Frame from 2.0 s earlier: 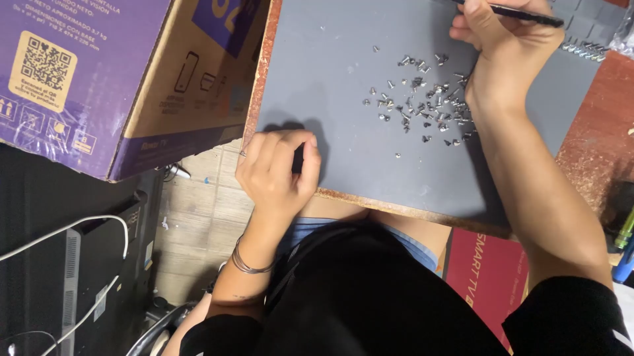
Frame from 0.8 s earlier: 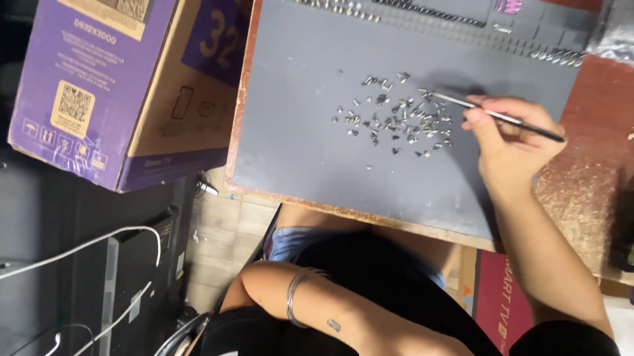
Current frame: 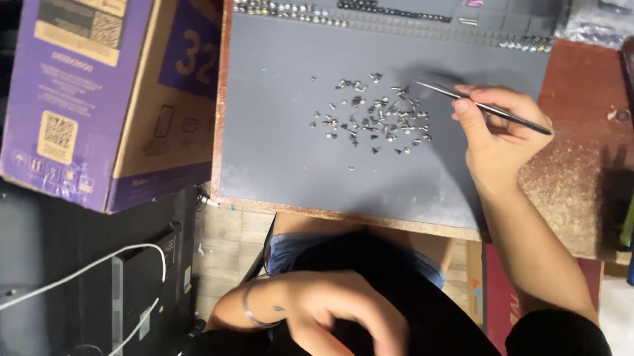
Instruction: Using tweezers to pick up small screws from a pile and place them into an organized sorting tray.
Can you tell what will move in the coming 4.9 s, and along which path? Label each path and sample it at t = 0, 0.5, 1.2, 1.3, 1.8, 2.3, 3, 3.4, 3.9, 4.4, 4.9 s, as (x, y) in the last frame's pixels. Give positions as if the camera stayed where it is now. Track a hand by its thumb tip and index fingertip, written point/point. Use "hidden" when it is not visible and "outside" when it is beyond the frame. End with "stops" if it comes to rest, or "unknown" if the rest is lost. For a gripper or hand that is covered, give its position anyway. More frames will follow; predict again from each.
metal tweezers: (484, 107) (510, 106) (502, 109) (502, 109) (499, 110) (501, 109) (496, 110) (496, 109) (503, 106) (500, 113) (504, 112)
left hand: outside (265, 150)/(266, 151) (275, 147)/(275, 149) stops
right hand: (460, 96)/(475, 98) (467, 106)/(488, 107) (459, 123)/(477, 115) (460, 124)/(477, 116) (455, 125)/(473, 118) (458, 122)/(477, 118) (452, 123)/(469, 119) (452, 122)/(470, 117) (460, 119)/(479, 115) (458, 128)/(476, 124) (462, 128)/(481, 122)

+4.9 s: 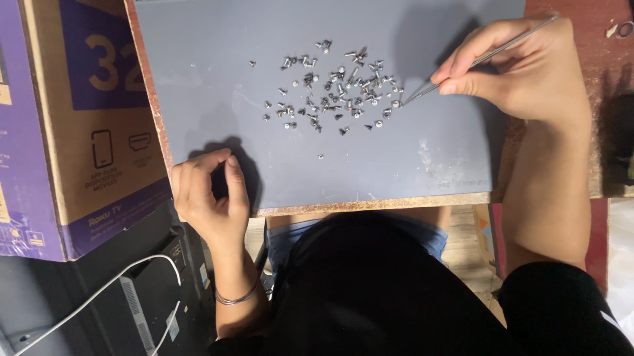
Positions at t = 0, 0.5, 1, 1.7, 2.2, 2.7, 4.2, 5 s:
metal tweezers: (479, 61) (472, 70) (465, 71) (470, 66) (469, 65) (463, 80) outside outside
small dark screw: hidden (386, 115) (386, 115) (386, 115) (386, 115) (386, 117) outside outside
right hand: (434, 89)/(454, 78) (429, 98)/(448, 88) (417, 99)/(434, 88) (422, 96)/(439, 85) (420, 92)/(437, 81) (420, 110)/(434, 96) outside outside

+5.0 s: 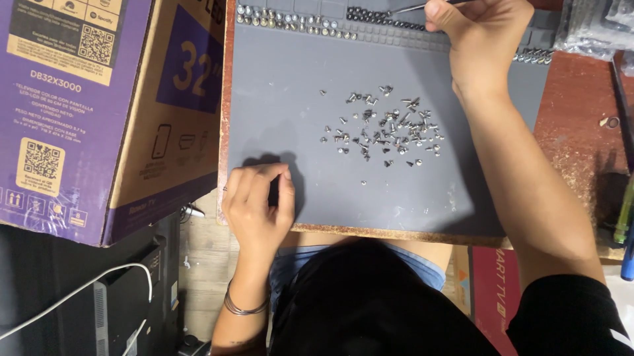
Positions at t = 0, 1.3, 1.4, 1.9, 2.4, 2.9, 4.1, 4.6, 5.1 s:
metal tweezers: (448, 2) (464, 83) (466, 85) (471, 85) (477, 81) (480, 85) hidden hidden hidden
small black screw: hidden (390, 91) (390, 91) (402, 87) (403, 87) (405, 90) hidden hidden hidden
right hand: (425, 1)/(441, 4) (428, 88)/(447, 86) (431, 89)/(451, 87) (436, 89)/(460, 85) (442, 82)/(464, 81) (443, 88)/(468, 85) (432, 13)/(446, 34) (434, 23)/(440, 39) (434, 22)/(445, 39)

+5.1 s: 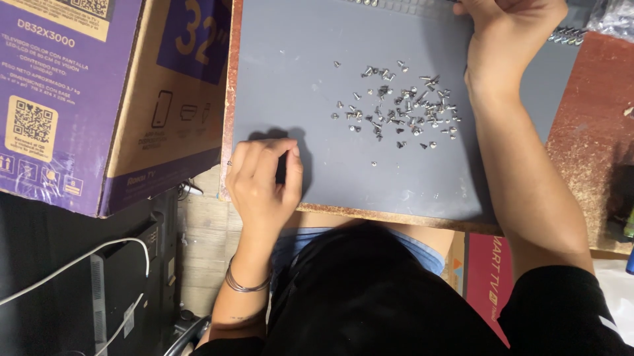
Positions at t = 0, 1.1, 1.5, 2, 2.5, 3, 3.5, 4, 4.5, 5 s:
metal tweezers: hidden (456, 60) hidden hidden hidden hidden (474, 102) (482, 92) outside outside
small dark screw: hidden hidden hidden hidden hidden hidden (406, 99) (407, 93) outside outside
right hand: outside/(473, 11) (418, 59)/(438, 57) outside outside/(480, 7) outside/(480, 16) outside/(503, 24) (430, 102)/(449, 102) (441, 91)/(461, 92) outside outside

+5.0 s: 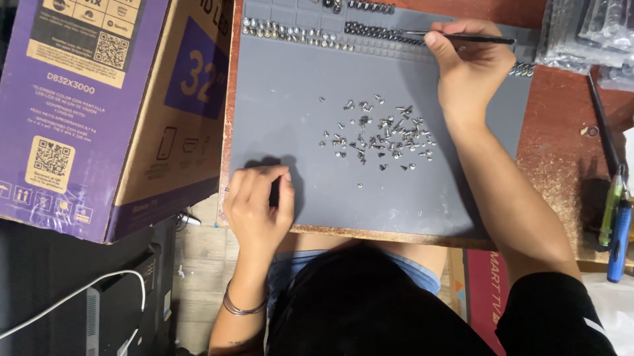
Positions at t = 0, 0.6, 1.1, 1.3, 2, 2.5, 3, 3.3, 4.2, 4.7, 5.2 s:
metal tweezers: (458, 37) (473, 46) (452, 153) (452, 152) (451, 153) (442, 143) (458, 125) (483, 49) (466, 36) (463, 39) (477, 75)
small dark screw: hidden hidden hidden hidden hidden (383, 138) (394, 124) (423, 42) (410, 29) (405, 33) hidden
right hand: (429, 31)/(446, 32) (439, 41)/(460, 42) (414, 157)/(428, 154) (413, 157)/(428, 154) (415, 152)/(429, 152) (410, 138)/(422, 143) (430, 123)/(445, 126) (453, 45)/(465, 46) (442, 32)/(454, 32) (438, 35)/(450, 35) (439, 72)/(455, 72)

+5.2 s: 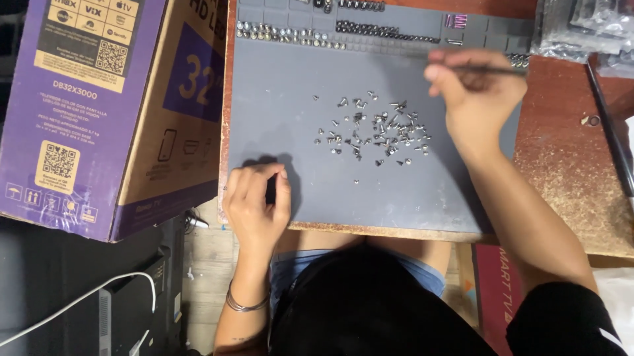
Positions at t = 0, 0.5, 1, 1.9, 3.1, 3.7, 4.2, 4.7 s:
metal tweezers: (466, 68) (452, 124) (417, 113) (412, 153) (438, 137) (429, 145) (436, 140) (434, 138)
right hand: (428, 67)/(445, 67) (415, 128)/(433, 124) (391, 115)/(405, 109) (377, 157)/(390, 156) (405, 141)/(420, 138) (393, 143)/(405, 148) (397, 142)/(411, 146) (396, 142)/(412, 143)

